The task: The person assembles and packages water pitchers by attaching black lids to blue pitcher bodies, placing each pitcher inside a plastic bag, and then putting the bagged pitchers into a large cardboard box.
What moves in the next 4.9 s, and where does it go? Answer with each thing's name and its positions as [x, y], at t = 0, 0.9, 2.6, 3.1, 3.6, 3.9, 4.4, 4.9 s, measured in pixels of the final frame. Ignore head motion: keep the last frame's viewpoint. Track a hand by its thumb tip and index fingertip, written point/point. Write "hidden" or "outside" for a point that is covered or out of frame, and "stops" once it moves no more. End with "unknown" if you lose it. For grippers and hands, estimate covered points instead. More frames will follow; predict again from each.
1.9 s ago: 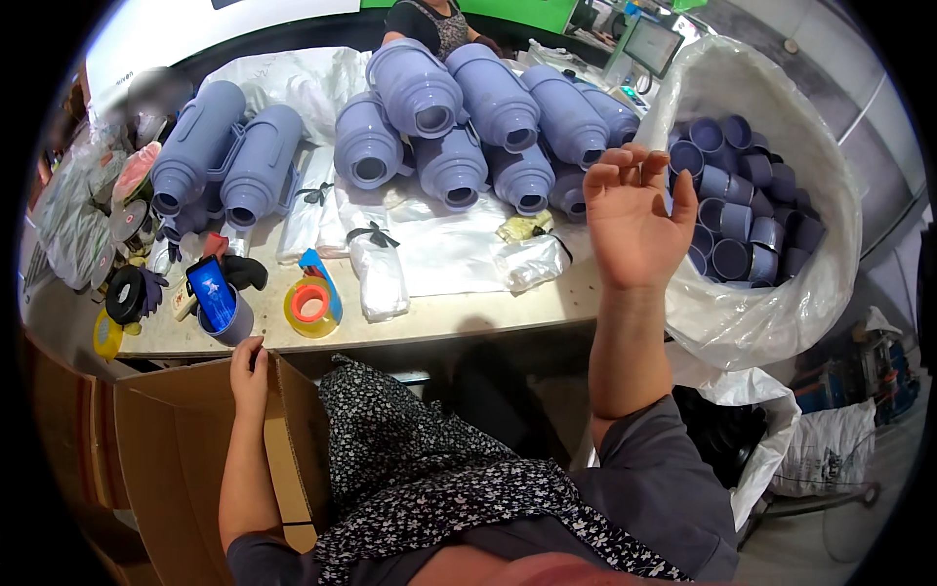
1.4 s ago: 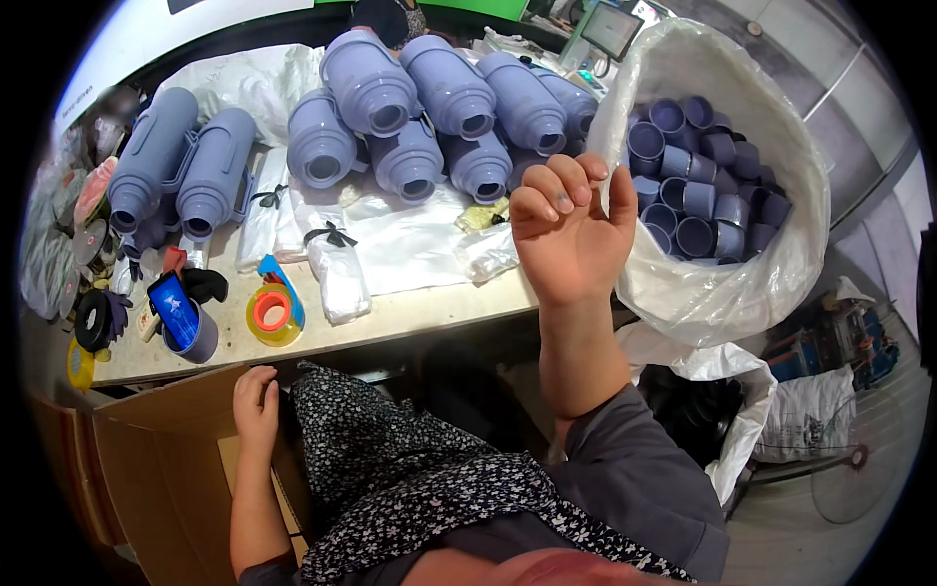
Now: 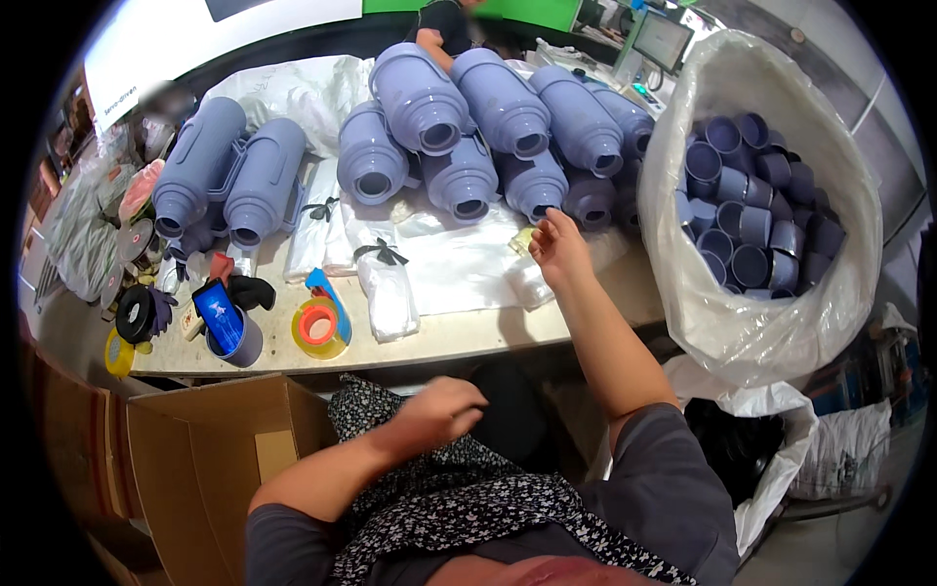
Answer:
blue pitcher body: [501, 101] [535, 128] [436, 347] [430, 344] [438, 340] [437, 339] [418, 343] [448, 357]
white sack of black lids: [739, 447] [739, 447] [739, 447] [693, 462] [719, 452] [709, 466] [725, 450] [725, 450]
left hand: [478, 418]/[482, 404] [457, 406]/[461, 404] [367, 394]/[361, 363] [369, 383]/[363, 357] [373, 383]/[369, 360] [370, 386]/[366, 362] [359, 400]/[354, 372] [385, 417]/[375, 381]
right hand: [552, 209]/[549, 215] [592, 202]/[578, 199] [568, 431]/[560, 424] [724, 518]/[739, 521] [828, 464]/[828, 459] [766, 499]/[773, 498] [692, 458]/[705, 459] [712, 434]/[727, 433]

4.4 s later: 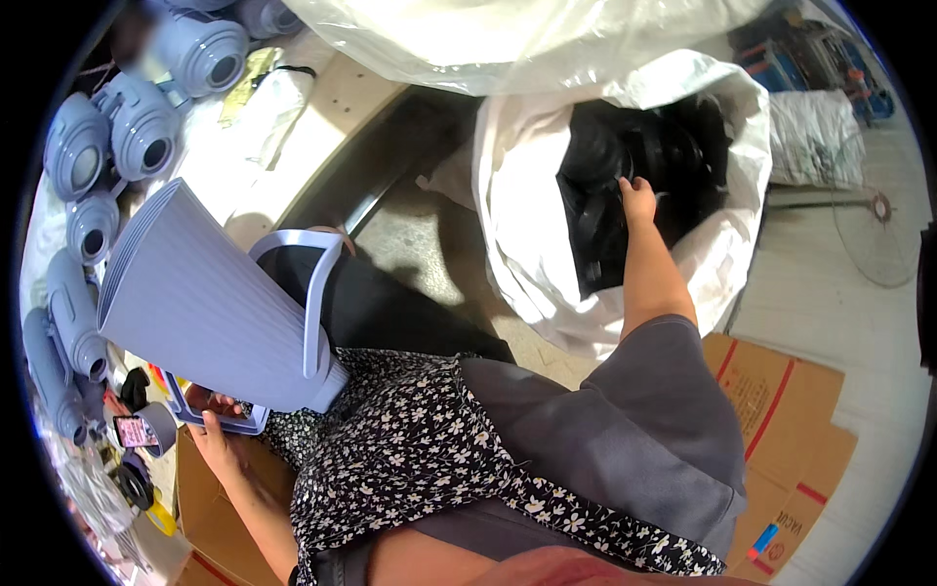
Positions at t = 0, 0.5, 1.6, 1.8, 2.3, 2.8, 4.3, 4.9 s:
blue pitcher body: [212, 303] [225, 300] [305, 297] [305, 316] [284, 319] [296, 301] [241, 309] [263, 330]
round black lid: hidden hidden [359, 121] [361, 177] [361, 158] [381, 128] [295, 140] [348, 168]
left hand: [203, 412]/[195, 383] [220, 411]/[207, 377] [270, 383]/[243, 331] [270, 392]/[246, 340] [272, 390]/[248, 335] [293, 387]/[271, 358] [125, 429]/[107, 429] [187, 352]/[192, 339]
right hand: [619, 181]/[638, 176] [622, 150]/[645, 141] [350, 263]/[324, 132] [350, 312]/[294, 200] [332, 260]/[305, 175] [337, 192]/[322, 151] [235, 212]/[235, 182] [279, 256]/[273, 247]

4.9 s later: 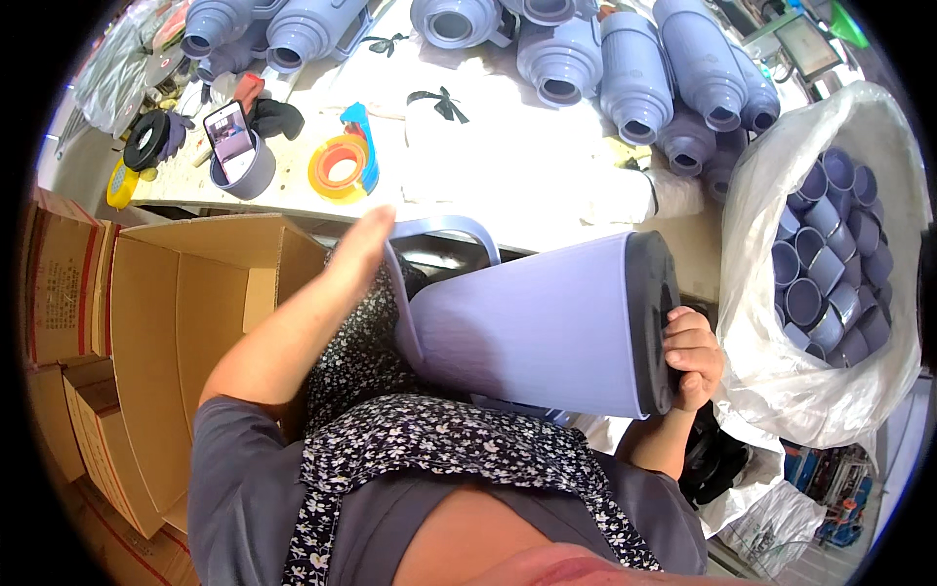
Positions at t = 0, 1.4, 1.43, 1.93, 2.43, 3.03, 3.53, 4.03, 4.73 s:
blue pitcher body: [527, 325] [511, 322] [507, 321] [521, 312] [493, 240] [307, 284] [287, 448] [278, 458] hidden
round black lid: [653, 324] [619, 325] [618, 323] [625, 306] [565, 119] hidden hidden hidden hidden
clear plastic bag: [520, 176] [511, 153] [513, 156] [655, 223] [501, 216] [310, 286] [288, 448] [277, 459] hidden
left hand: [397, 207]/[398, 199] [485, 260]/[499, 231] [482, 255]/[494, 227] [527, 208]/[520, 204] [382, 302]/[382, 287] [185, 336]/[170, 300] [294, 388]/[292, 382] [329, 400]/[328, 398] [318, 393]/[318, 388]
right hand: [689, 385]/[666, 358] [544, 147]/[532, 158] [547, 152]/[530, 162] [703, 314]/[686, 307] [480, 380]/[484, 368] [452, 406]/[435, 388] [441, 390]/[434, 372] [465, 390]/[464, 375] [567, 51]/[584, 47]

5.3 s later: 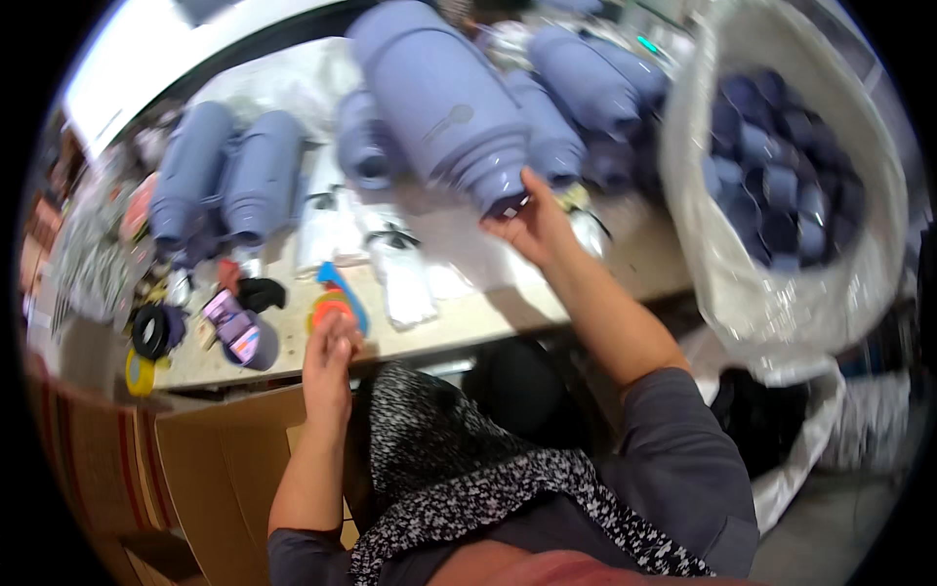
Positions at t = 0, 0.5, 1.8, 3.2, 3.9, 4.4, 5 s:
blue pitcher body: [439, 105] [419, 323] [464, 320] [557, 388] [543, 381] [509, 397] [503, 378]
round black lid: hidden hidden hidden [645, 343] [606, 296] [606, 347] [573, 330]
white sack of black lids: [761, 418] [761, 418] [724, 426] [733, 409] stops
left hand: [338, 340]/[333, 311] [383, 358]/[384, 341] [399, 380]/[393, 359] [482, 430]/[480, 400] [522, 480]/[538, 456] [479, 354]/[489, 331] [464, 367]/[488, 342]
right hand: [527, 171]/[502, 173] [715, 227]/[714, 209] [662, 390]/[670, 379] [648, 387]/[648, 343] [655, 305]/[627, 298] [677, 361]/[654, 371] [482, 243]/[484, 261]

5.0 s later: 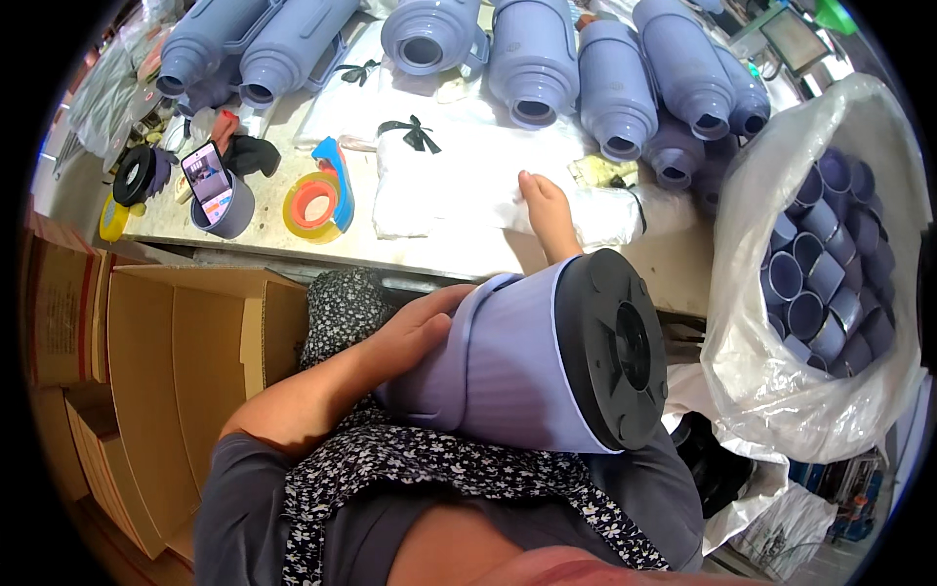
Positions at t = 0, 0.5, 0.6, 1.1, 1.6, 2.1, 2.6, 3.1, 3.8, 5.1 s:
blue pitcher body: [490, 359] [497, 372] [497, 372] [497, 372] [440, 334] [189, 412] hidden hidden hidden hidden
blue pitcher body: [533, 62] [533, 62] [533, 62] [533, 62] [533, 62] [533, 62] [533, 62] [551, 47] [495, 247] [511, 328]
round black lid: [612, 349] [632, 363] [632, 363] [632, 363] hidden hidden hidden hidden hidden hidden
clear plastic bag: [490, 188] [581, 211] [644, 238] [533, 259] [453, 272] [183, 389] hidden hidden hidden hidden
left hand: [446, 320]/[484, 294] [533, 221]/[528, 198] [532, 234]/[533, 209] [397, 307]/[400, 297] [442, 351]/[441, 308] [131, 441]/[130, 427] [316, 389]/[312, 384] [266, 329]/[270, 320] [438, 245]/[461, 241] [388, 343]/[397, 299]
right hand: [521, 178]/[514, 197] [665, 275]/[641, 275] [713, 341]/[699, 349] [541, 403]/[551, 383] [397, 443]/[386, 428] [381, 436]/[365, 421] [472, 410]/[467, 390] [565, 96]/[558, 106] [710, 327]/[707, 313] [686, 426]/[693, 418]

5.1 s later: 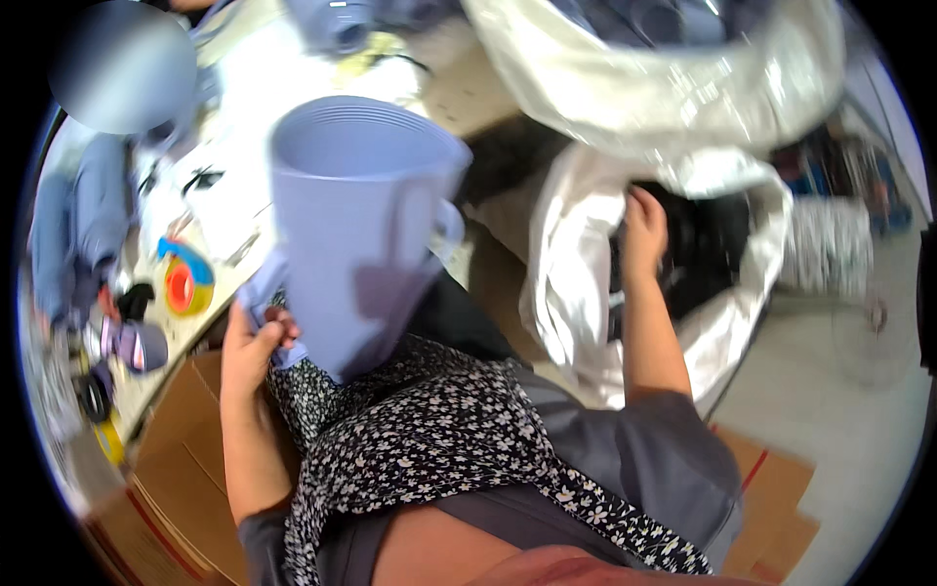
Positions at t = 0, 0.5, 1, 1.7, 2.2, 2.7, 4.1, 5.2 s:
blue pitcher body: [359, 234] [353, 234] [367, 300] [341, 298] [353, 284] [340, 268] [332, 309] [335, 299]
round black lid: hidden [642, 226] [523, 150] [489, 141] [475, 139] [420, 113] [409, 201] [373, 199]
left hand: [276, 323]/[266, 286] [303, 314]/[286, 270] [349, 347]/[335, 288] [333, 313]/[318, 256] [375, 367]/[369, 322] [410, 369]/[402, 329] [259, 229]/[308, 201] [270, 168]/[218, 179]
right hand: [633, 205]/[636, 194] [620, 243]/[621, 247] [554, 224]/[559, 134] [518, 195]/[502, 128] [492, 185]/[482, 124] [440, 127]/[428, 90] [491, 141]/[474, 192] [337, 110]/[322, 142]

